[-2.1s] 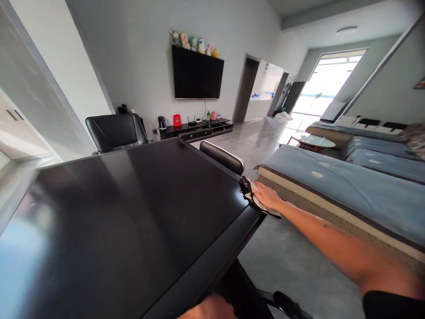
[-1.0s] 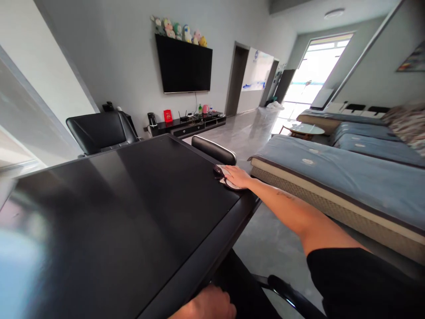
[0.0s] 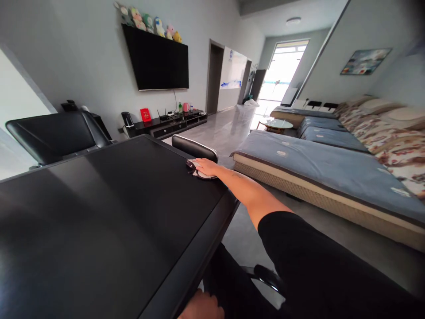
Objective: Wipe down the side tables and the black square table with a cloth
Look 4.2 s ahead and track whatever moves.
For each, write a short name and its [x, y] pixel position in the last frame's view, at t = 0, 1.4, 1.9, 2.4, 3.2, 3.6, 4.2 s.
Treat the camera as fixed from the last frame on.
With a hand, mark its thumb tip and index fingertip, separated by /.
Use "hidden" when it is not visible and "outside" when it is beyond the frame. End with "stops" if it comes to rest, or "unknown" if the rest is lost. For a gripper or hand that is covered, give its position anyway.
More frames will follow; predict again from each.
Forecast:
light gray cloth with black trim: [199, 169] [228, 187] [191, 242] [229, 186] [203, 234] [217, 208] [228, 188]
right hand: [196, 168]/[193, 162] [225, 185]/[222, 175] [188, 250]/[178, 230] [229, 181]/[228, 175] [188, 255]/[188, 215] [209, 214]/[208, 193] [219, 188]/[226, 175]

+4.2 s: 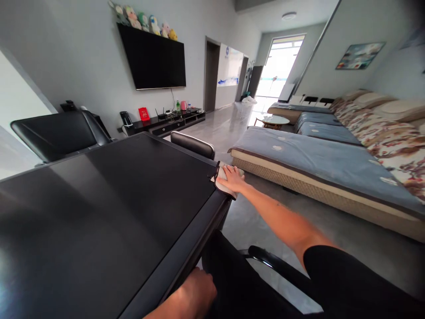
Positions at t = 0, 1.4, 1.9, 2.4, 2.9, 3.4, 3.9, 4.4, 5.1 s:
light gray cloth with black trim: [224, 179] [226, 186] [200, 219] [228, 175] [197, 217] [212, 190] [217, 185] [179, 233] [198, 187]
left hand: [199, 313]/[204, 307] [203, 317]/[206, 305] [199, 313]/[207, 303] [200, 315]/[209, 300] [201, 313]/[208, 301] [201, 318]/[209, 303] stops
right hand: [215, 178]/[222, 167] [220, 189]/[219, 178] [193, 246]/[191, 214] [227, 175]/[225, 165] [191, 238]/[187, 214] [213, 201]/[208, 186] [212, 193]/[210, 181] [178, 260]/[169, 232] [191, 195]/[189, 183]

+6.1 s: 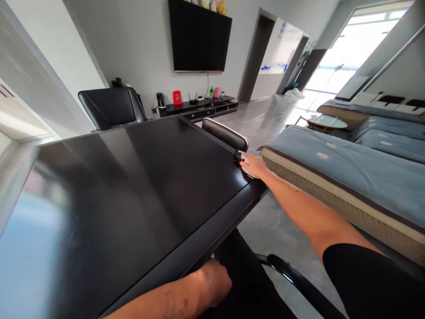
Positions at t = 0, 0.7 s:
light gray cloth with black trim: [245, 163] [152, 207]
right hand: [241, 163]/[243, 157] [144, 221]/[139, 206]

